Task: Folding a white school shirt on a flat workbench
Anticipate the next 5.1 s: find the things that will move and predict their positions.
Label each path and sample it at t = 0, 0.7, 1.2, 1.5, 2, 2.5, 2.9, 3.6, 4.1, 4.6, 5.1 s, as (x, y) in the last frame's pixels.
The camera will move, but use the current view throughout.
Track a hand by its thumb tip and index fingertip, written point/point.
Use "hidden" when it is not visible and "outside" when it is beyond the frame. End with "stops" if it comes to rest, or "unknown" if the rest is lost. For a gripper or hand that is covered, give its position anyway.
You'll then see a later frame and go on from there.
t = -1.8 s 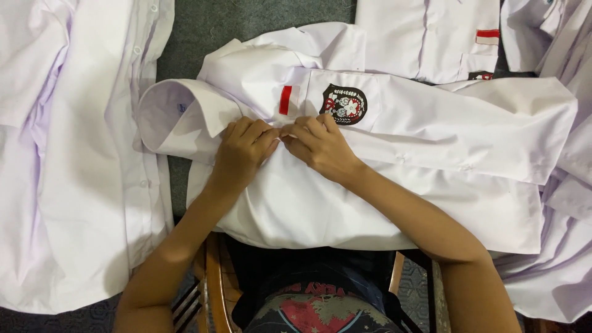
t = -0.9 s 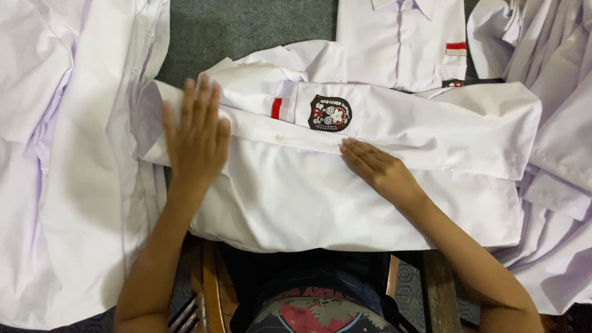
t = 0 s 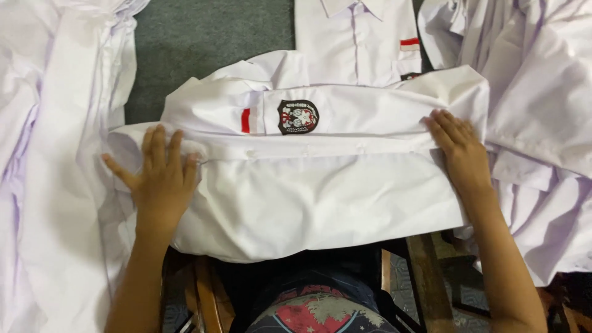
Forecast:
left hand: (193, 156)/(179, 134) (174, 165)/(145, 140) (234, 171)/(221, 138) (289, 157)/(293, 143) (302, 143)/(298, 135) (296, 138)/(296, 136) (298, 142)/(299, 137) (297, 144)/(297, 145) stops
right hand: (429, 142)/(424, 119) (450, 128)/(427, 105) (427, 142)/(416, 108) (330, 158)/(325, 149) (298, 161)/(304, 154) (300, 153)/(305, 150) (299, 157)/(303, 149) (303, 156)/(306, 150) (302, 156)/(303, 150) (305, 155)/(302, 151) (307, 152)/(304, 147)

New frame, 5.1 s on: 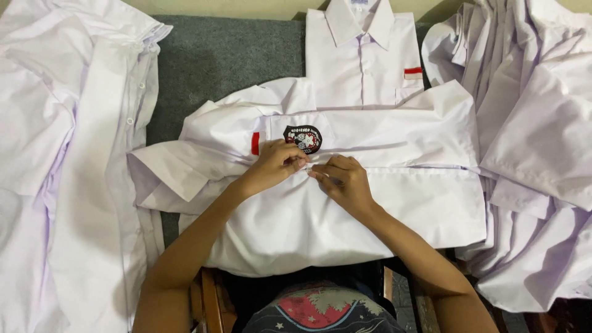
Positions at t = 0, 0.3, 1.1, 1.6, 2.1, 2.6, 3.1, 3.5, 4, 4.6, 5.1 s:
right hand: (315, 174)/(312, 169) (315, 173)/(314, 169) (313, 170)/(316, 167) (313, 170)/(325, 160) (316, 169)/(316, 165) stops

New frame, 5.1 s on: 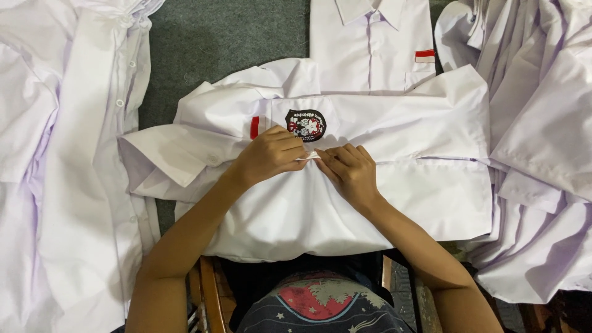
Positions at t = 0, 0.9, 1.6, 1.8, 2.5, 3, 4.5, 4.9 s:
left hand: (310, 157)/(299, 157) (308, 155)/(301, 159) (309, 158)/(300, 157) (308, 158)/(306, 154) (310, 159)/(308, 156) (303, 161)/(304, 162) (214, 154)/(174, 119) (214, 152)/(181, 118)
right hand: (317, 157)/(318, 153) (317, 157)/(320, 156) (318, 156)/(319, 156) (317, 156)/(319, 157) (320, 155)/(320, 158) (338, 166)/(332, 159) (494, 142)/(489, 137) (490, 146)/(485, 141)

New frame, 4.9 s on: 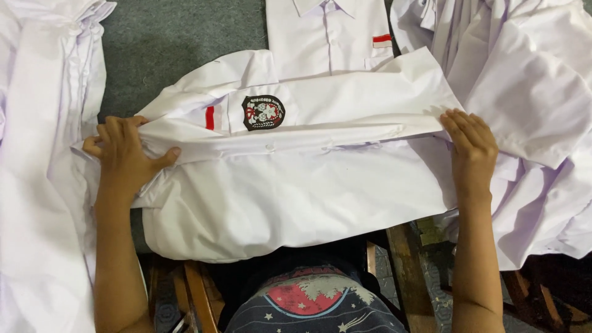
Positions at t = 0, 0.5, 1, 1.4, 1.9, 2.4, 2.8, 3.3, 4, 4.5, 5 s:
left hand: (180, 154)/(142, 122) (202, 173)/(193, 152) (192, 163)/(184, 159) (187, 166)/(181, 165) (185, 166)/(179, 169) (199, 174)/(203, 165) (316, 159)/(316, 146) (323, 137)/(320, 134) (320, 138)/(316, 140) (323, 138)/(321, 141) (323, 139)/(322, 141)
right hand: (447, 123)/(442, 118) (451, 131)/(452, 123) (423, 137)/(423, 127) (434, 127)/(432, 118) (455, 124)/(452, 129) (433, 138)/(426, 128) (338, 156)/(338, 154) (329, 149)/(331, 145) stops

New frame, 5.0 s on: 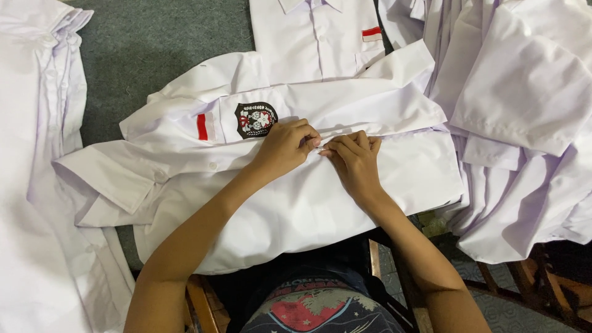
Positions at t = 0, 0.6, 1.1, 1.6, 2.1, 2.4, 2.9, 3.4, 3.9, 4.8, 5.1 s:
left hand: (317, 140)/(316, 141) (320, 153)/(321, 143) (318, 152)/(318, 148) (318, 150)/(314, 143) (317, 151)/(309, 154) (316, 150)/(308, 152) (316, 153)/(314, 150) (315, 149)/(310, 148) (320, 151)/(312, 150) (321, 150)/(309, 153) (316, 156)/(315, 145)
right hand: (319, 151)/(326, 150) (322, 148)/(328, 149) (325, 146)/(336, 140) (327, 146)/(328, 144) (327, 147)/(329, 148) (325, 147)/(324, 150) (331, 152)/(324, 154) (329, 148)/(325, 148) (331, 149)/(327, 149) (325, 155)/(325, 155) (324, 158)/(325, 155)

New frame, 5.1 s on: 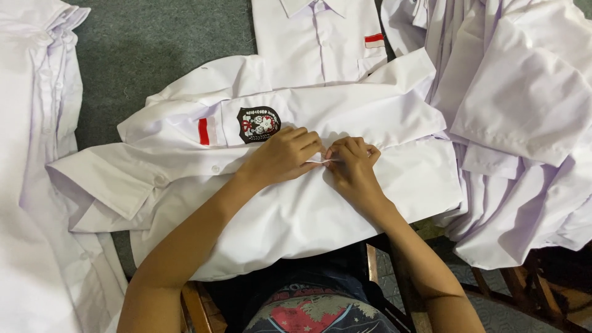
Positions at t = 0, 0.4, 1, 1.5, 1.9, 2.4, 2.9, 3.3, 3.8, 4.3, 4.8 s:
left hand: (319, 163)/(318, 152) (317, 160)/(318, 154) (318, 154)/(310, 158) (321, 157)/(318, 156) (318, 159)/(317, 156) (298, 146)/(296, 121) (304, 146)/(301, 114) (304, 144)/(303, 113) (324, 168)/(333, 138) (323, 169)/(330, 138) (380, 152)/(378, 139)
right hand: (326, 165)/(327, 162) (331, 159)/(327, 159) (331, 162)/(329, 161) (329, 162)/(329, 164) (330, 160)/(329, 161) (389, 146)/(385, 140) (435, 122)/(427, 128) (438, 131)/(442, 134) (414, 149)/(419, 142) (428, 145)/(432, 141) (388, 154)/(390, 151)

